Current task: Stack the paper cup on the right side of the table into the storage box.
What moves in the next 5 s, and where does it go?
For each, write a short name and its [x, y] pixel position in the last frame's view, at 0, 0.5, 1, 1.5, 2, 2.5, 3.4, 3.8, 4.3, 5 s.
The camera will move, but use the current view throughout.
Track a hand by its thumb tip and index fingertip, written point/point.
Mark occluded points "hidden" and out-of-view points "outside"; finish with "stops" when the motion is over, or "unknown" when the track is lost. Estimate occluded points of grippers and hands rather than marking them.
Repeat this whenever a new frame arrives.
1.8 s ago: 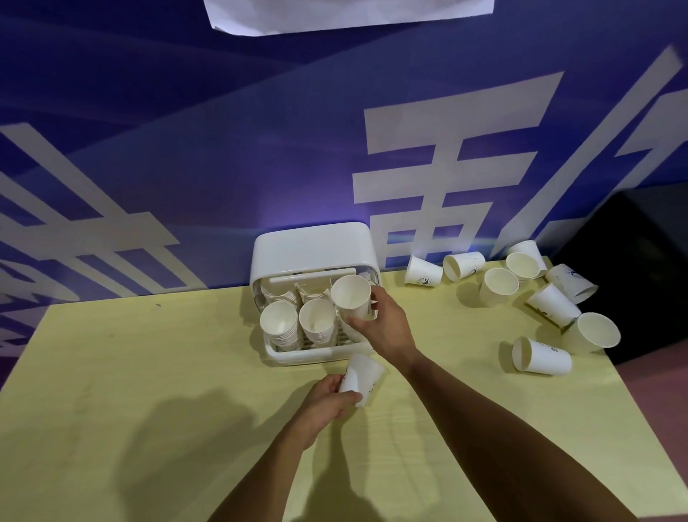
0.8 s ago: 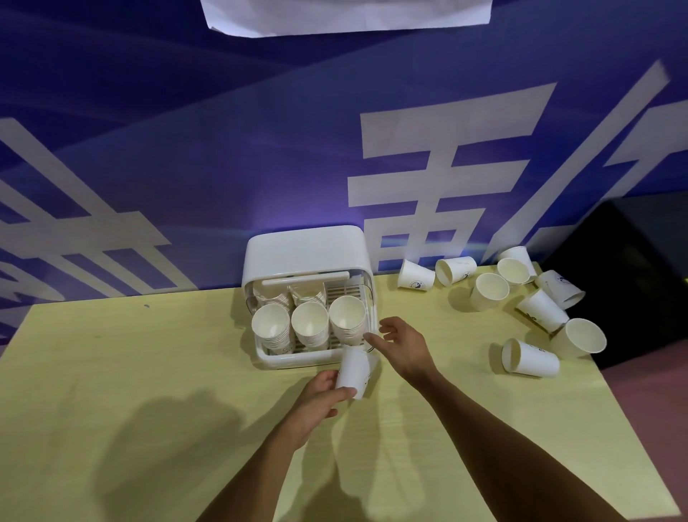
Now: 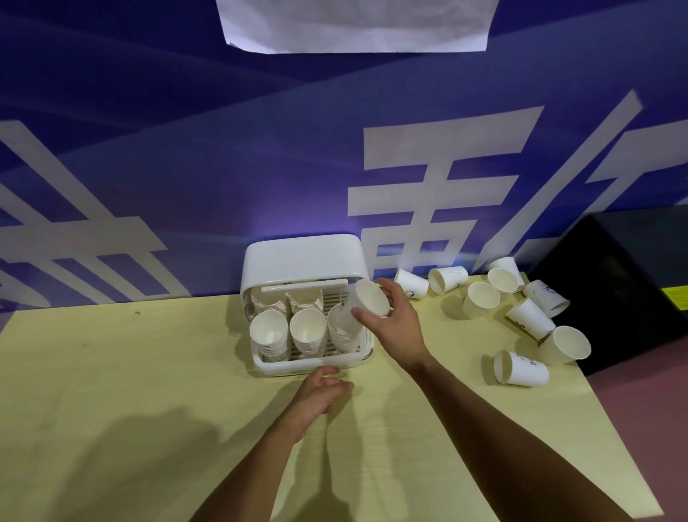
white paper cup: [364, 303] [347, 316] [343, 321] [344, 323] [339, 301] [339, 296] stops
stack of white paper cups: [346, 339] [346, 339] [341, 336] [343, 337] [339, 313] [338, 306] stops
left hand: [355, 386]/[345, 372] [341, 385]/[334, 374] [339, 386]/[332, 377] [340, 378]/[334, 370] [331, 380]/[324, 371] [318, 383]/[315, 374] [406, 388]/[399, 376] [479, 389]/[467, 375] [516, 381]/[494, 357] [521, 384]/[498, 351]
right hand: [354, 309]/[376, 282] [336, 332]/[357, 295] [333, 333]/[351, 306] [331, 335]/[353, 309] [326, 312]/[353, 288] [323, 300]/[356, 281] [440, 362]/[458, 336] [513, 379]/[529, 361] [555, 365]/[595, 351] [559, 349]/[585, 340]

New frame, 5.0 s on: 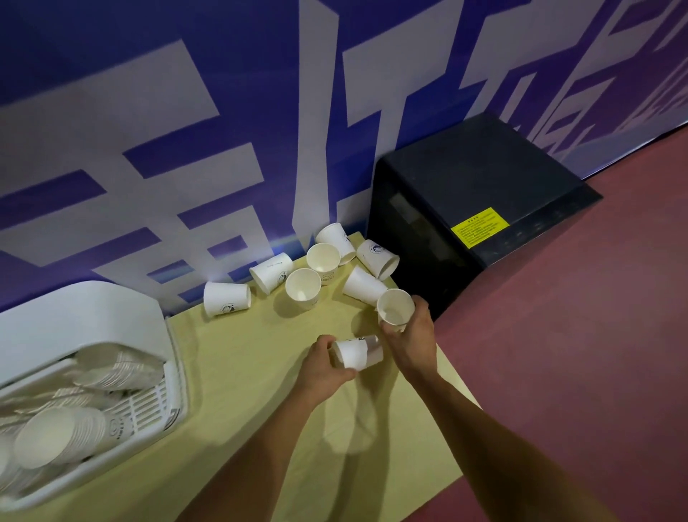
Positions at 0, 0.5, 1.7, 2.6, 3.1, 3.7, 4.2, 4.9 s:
white paper cup: [358, 352] [272, 374] [95, 489] [96, 428] [122, 430] hidden hidden hidden
white paper cup: [396, 310] [317, 314] [97, 444] [109, 402] [134, 407] stops
left hand: [357, 375]/[335, 341] [278, 386]/[251, 358] [124, 473]/[84, 430] [131, 496]/[112, 471] [132, 515]/[116, 498] [191, 463]/[189, 436] [247, 369]/[233, 351] [243, 309]/[229, 278]
right hand: [383, 323]/[408, 301] [298, 334]/[323, 301] [73, 475]/[84, 426] [83, 440]/[106, 379] [122, 441]/[133, 396] [214, 382]/[233, 349] [285, 337]/[307, 307] [282, 303]/[313, 275]

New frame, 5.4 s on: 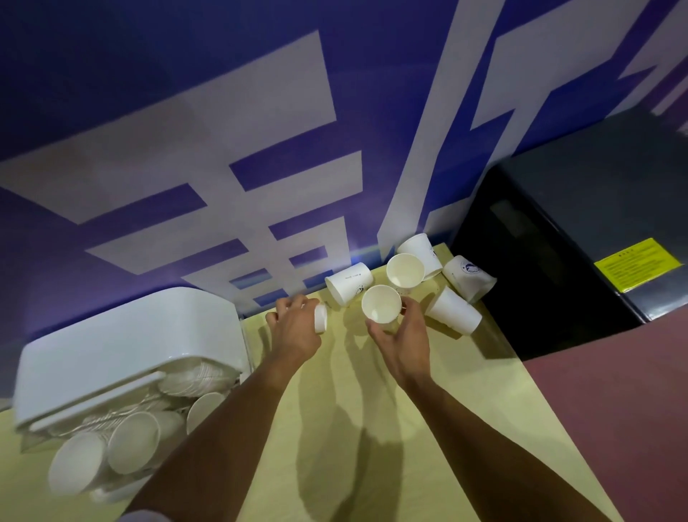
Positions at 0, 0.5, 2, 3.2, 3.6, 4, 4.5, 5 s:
white paper cup: [317, 317] [318, 340] [233, 510] [213, 459] [214, 422] [213, 403] [210, 417] [208, 418]
white paper cup: [382, 307] [376, 326] [161, 451] [150, 477] [150, 477] [150, 477] hidden hidden
left hand: [314, 335]/[316, 299] [313, 354]/[318, 320] outside/[210, 494] [182, 484]/[202, 474] [184, 486]/[203, 475] [190, 496]/[204, 491] [176, 505]/[192, 500] [219, 479]/[233, 463]
right hand: [367, 321]/[395, 297] [360, 340]/[390, 319] [157, 466]/[192, 402] [188, 481]/[231, 421] [196, 439]/[231, 392] [190, 445]/[208, 385] [195, 451]/[219, 387] [254, 422]/[280, 369]

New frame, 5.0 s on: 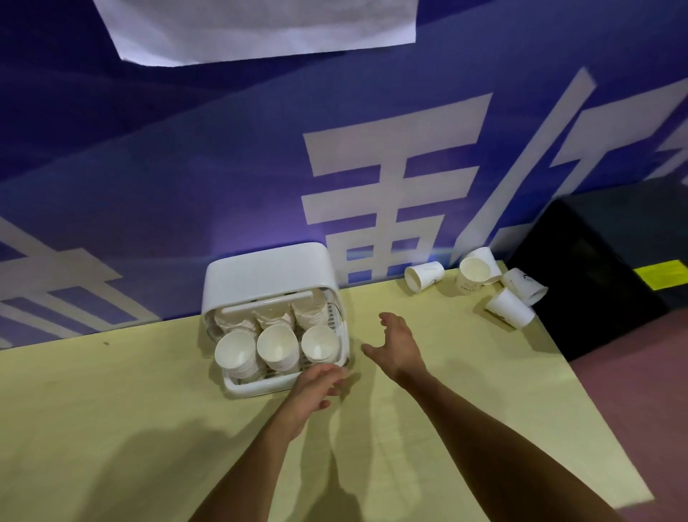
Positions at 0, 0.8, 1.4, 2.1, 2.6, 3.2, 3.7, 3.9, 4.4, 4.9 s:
white paper cup: [472, 273] [472, 273] [473, 272] [457, 293] [413, 328] [339, 376] [295, 398] [281, 403] [302, 393] [329, 365]
white paper cup: [511, 309] [511, 309] [509, 301] [500, 314] [452, 314] [353, 322] [314, 332] [309, 335] [310, 351] [310, 351]
left hand: [348, 370]/[345, 373] [467, 320]/[452, 312] [492, 290]/[457, 264] [478, 302]/[450, 279] [431, 334]/[406, 313] [351, 383]/[335, 357] [301, 406]/[290, 377] [289, 417]/[274, 388] [307, 402]/[293, 377] [337, 369]/[320, 349]
right hand: [364, 346]/[383, 316] [487, 336]/[507, 318] [505, 322]/[518, 303] [497, 334]/[510, 325] [440, 331]/[461, 319] [348, 339]/[368, 308] [315, 353]/[332, 313] [309, 356]/[324, 315] [325, 360]/[343, 325] [336, 387]/[338, 355]

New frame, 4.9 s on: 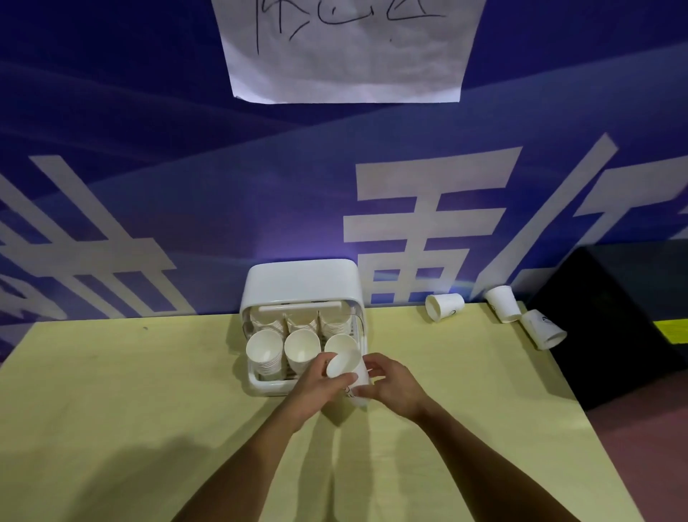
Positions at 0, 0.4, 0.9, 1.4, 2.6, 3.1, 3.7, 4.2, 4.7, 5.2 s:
white paper cup: [348, 372] [364, 359] [347, 334] [340, 349] stops
white paper cup: [444, 306] [444, 306] [444, 306] [444, 306] [444, 306] [448, 303] [449, 309] [445, 324] [421, 363] [367, 398]
white paper cup: [503, 303] [503, 303] [503, 303] [503, 303] [503, 303] [503, 303] [496, 300] [484, 308] [446, 308] [365, 328]
left hand: [357, 374]/[342, 356] [346, 385]/[336, 367] [334, 395]/[327, 377] [328, 391]/[322, 376] [454, 340]/[436, 319] [459, 316]/[436, 292] [458, 318]/[443, 300] [454, 333]/[434, 315] [427, 372]/[409, 345] [364, 404]/[351, 377]
right hand: [353, 392]/[358, 364] [359, 375]/[371, 347] [336, 352]/[353, 321] [336, 365]/[352, 331] [493, 346]/[513, 332] [498, 318]/[515, 305] [497, 305]/[512, 297] [483, 318]/[501, 312] [442, 326]/[460, 304] [358, 353]/[372, 323]

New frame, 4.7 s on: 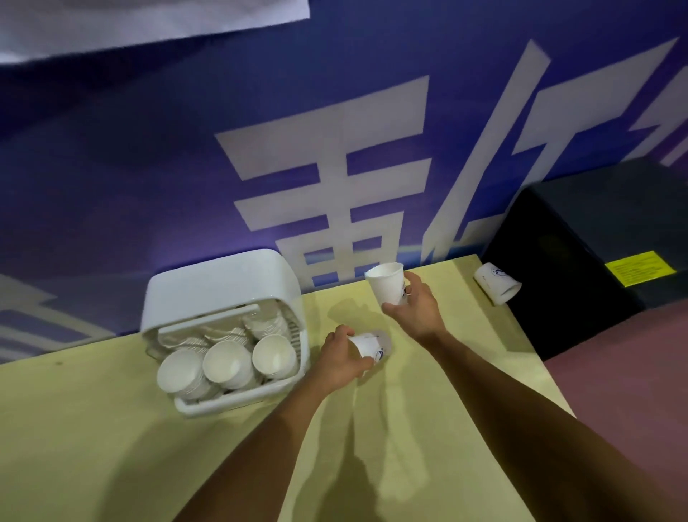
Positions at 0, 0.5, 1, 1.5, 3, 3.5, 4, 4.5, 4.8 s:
white paper cup: [369, 348] [310, 401] [265, 425] [257, 417] [273, 338] [269, 351] stops
white paper cup: [387, 284] [288, 331] [263, 348] [254, 344] [255, 371] hidden hidden hidden hidden
left hand: [371, 361]/[352, 332] [300, 416]/[286, 385] [255, 442]/[245, 415] [250, 431]/[241, 408] [269, 408]/[261, 398] [246, 415]/[242, 400] [350, 384]/[339, 362] [455, 326]/[448, 295] [483, 304]/[493, 279]
right hand: [381, 307]/[401, 277] [279, 364]/[296, 323] [257, 378]/[271, 333] [255, 373]/[268, 332] [263, 372]/[281, 333] [261, 379]/[275, 342] [383, 351]/[403, 322] [485, 335]/[507, 321] [496, 333]/[510, 321]

